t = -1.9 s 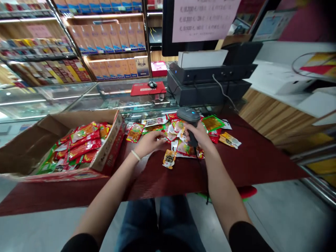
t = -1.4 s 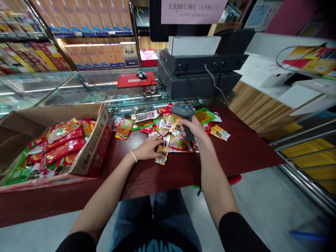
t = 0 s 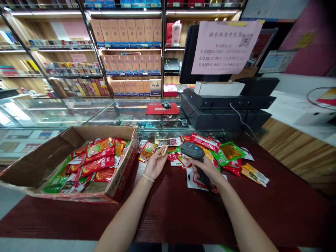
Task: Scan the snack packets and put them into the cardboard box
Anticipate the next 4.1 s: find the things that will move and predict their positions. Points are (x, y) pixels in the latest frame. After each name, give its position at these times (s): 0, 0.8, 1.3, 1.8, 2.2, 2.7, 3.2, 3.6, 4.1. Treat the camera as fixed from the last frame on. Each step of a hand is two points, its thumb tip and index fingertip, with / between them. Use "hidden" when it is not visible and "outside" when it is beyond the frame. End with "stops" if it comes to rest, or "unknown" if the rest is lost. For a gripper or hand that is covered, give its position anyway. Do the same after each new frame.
handheld barcode scanner: (195, 157) (191, 159) (186, 161) (190, 159) (192, 162) (194, 157) (226, 148) (246, 149) (239, 148)
small yellow snack packet: (163, 150) (158, 149) (164, 149) (164, 147) (121, 132) (103, 143) (88, 151) stops
long red snack packet: (205, 142) (205, 142) (205, 142) (205, 142) (205, 142) (205, 142) (205, 142) (205, 142) (220, 143)
left hand: (164, 156)/(164, 148) (165, 153)/(160, 147) (163, 151)/(161, 147) (164, 149)/(161, 146) (110, 140)/(111, 133) (104, 149)/(109, 142) (182, 150)/(185, 146) (203, 148)/(208, 144) (196, 145)/(197, 144)
right hand: (189, 159)/(194, 166) (185, 163)/(189, 165) (181, 168)/(182, 161) (183, 164)/(188, 167) (184, 164)/(191, 174) (187, 161)/(192, 167) (217, 148)/(220, 155) (237, 146)/(239, 156) (231, 146)/(233, 155)

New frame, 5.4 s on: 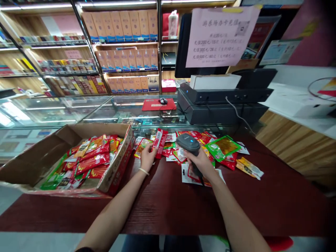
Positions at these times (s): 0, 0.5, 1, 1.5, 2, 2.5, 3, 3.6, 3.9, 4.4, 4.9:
handheld barcode scanner: (190, 149) (181, 154) (184, 153) (187, 152) (186, 152) (203, 145) (234, 142) (218, 142) (190, 149) (178, 156) (185, 153)
long red snack packet: (159, 142) (160, 143) (158, 135) (101, 121) (93, 149) stops
small yellow snack packet: (201, 153) (201, 153) hidden hidden hidden hidden (201, 157) (171, 150) (157, 148) stops
left hand: (157, 148)/(157, 145) (156, 149)/(157, 146) (154, 142)/(152, 137) (87, 137)/(84, 127) (93, 138)/(96, 134) (164, 143)/(167, 140) (204, 163)/(203, 154) (172, 149)/(169, 147) (159, 149)/(157, 145) stops
right hand: (184, 152)/(188, 148) (175, 160)/(178, 154) unknown

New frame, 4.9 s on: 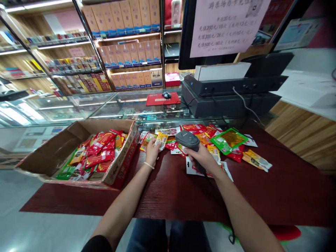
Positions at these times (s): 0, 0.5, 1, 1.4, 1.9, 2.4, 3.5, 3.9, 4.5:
handheld barcode scanner: (189, 145) (193, 144) (195, 143) (217, 137) (245, 136) (240, 134) (183, 149) (185, 146) (190, 146)
small yellow snack packet: (161, 141) (115, 122) hidden hidden hidden hidden hidden hidden hidden
small yellow snack packet: (203, 139) (203, 139) (203, 139) (203, 139) (202, 138) (199, 142) (158, 138) (158, 139) (133, 124)
left hand: (163, 141)/(159, 140) (115, 130)/(115, 124) (129, 135)/(132, 129) (185, 144)/(187, 141) (218, 156)/(211, 143) (203, 144)/(199, 141) (157, 140)/(156, 138) (158, 140)/(157, 139) (124, 129)/(122, 122)
right hand: (182, 148)/(186, 147) (185, 146)/(191, 153) (188, 145)/(192, 148) (208, 137)/(214, 141) (236, 135)/(240, 139) (230, 134)/(235, 141) (179, 157)/(179, 151) (180, 152)/(184, 150) (182, 149)/(188, 156)

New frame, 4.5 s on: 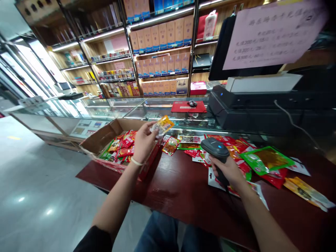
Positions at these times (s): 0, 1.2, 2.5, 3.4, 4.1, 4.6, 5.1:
handheld barcode scanner: (216, 155) (272, 153) hidden (210, 155) (213, 151) (203, 144) (224, 143)
small yellow snack packet: (163, 126) (134, 145) stops
small pink and white snack packet: hidden (230, 168) (182, 145) (181, 145) (149, 120) hidden hidden
left hand: (159, 129)/(157, 123) (221, 162)/(225, 159) (185, 146)/(182, 145) (183, 145)/(181, 144) (146, 124)/(146, 121) (129, 134)/(132, 131) (183, 139)/(186, 136)
right hand: (207, 156)/(213, 165) (259, 151)/(265, 158) unknown

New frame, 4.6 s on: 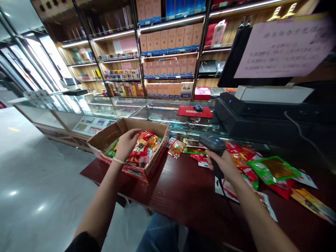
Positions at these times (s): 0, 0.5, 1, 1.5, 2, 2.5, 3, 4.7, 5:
handheld barcode scanner: (214, 149) (235, 149) (238, 152) (241, 153) (238, 152) (233, 153) (231, 153) (225, 157) (228, 155)
long white and brown snack packet: (192, 142) (192, 142) (199, 143) (202, 138) (183, 150) (187, 148) (181, 145) hidden (132, 138)
left hand: (139, 134)/(142, 131) (193, 143)/(196, 140) (197, 148)/(201, 144) (195, 144)/(197, 142) (188, 144)/(189, 141) (187, 143)/(193, 144) (191, 146)/(187, 149) unknown
right hand: (205, 150)/(209, 157) (226, 149)/(229, 156) (230, 151)/(233, 161) (233, 151)/(235, 160) (229, 152)/(232, 160) (226, 152)/(228, 160) (223, 154)/(226, 158) (216, 156)/(219, 160) (220, 154)/(223, 160)

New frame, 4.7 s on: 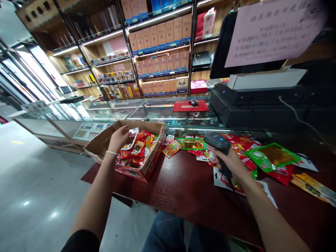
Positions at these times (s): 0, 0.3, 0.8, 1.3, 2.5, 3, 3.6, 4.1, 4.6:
handheld barcode scanner: (219, 149) (223, 147) (233, 144) (227, 144) (226, 146) (217, 148) (207, 153) (221, 148) (217, 150)
red-edged orange snack packet: (172, 148) (172, 148) (180, 148) (178, 143) (186, 143) (182, 140) (181, 140) (189, 132) hidden
right hand: (210, 149)/(214, 152) (214, 147)/(219, 152) (223, 145)/(229, 152) (219, 146)/(223, 150) (218, 146)/(221, 151) (209, 151)/(212, 150) (205, 160)/(204, 152) (211, 149)/(218, 155) (207, 151)/(214, 156)

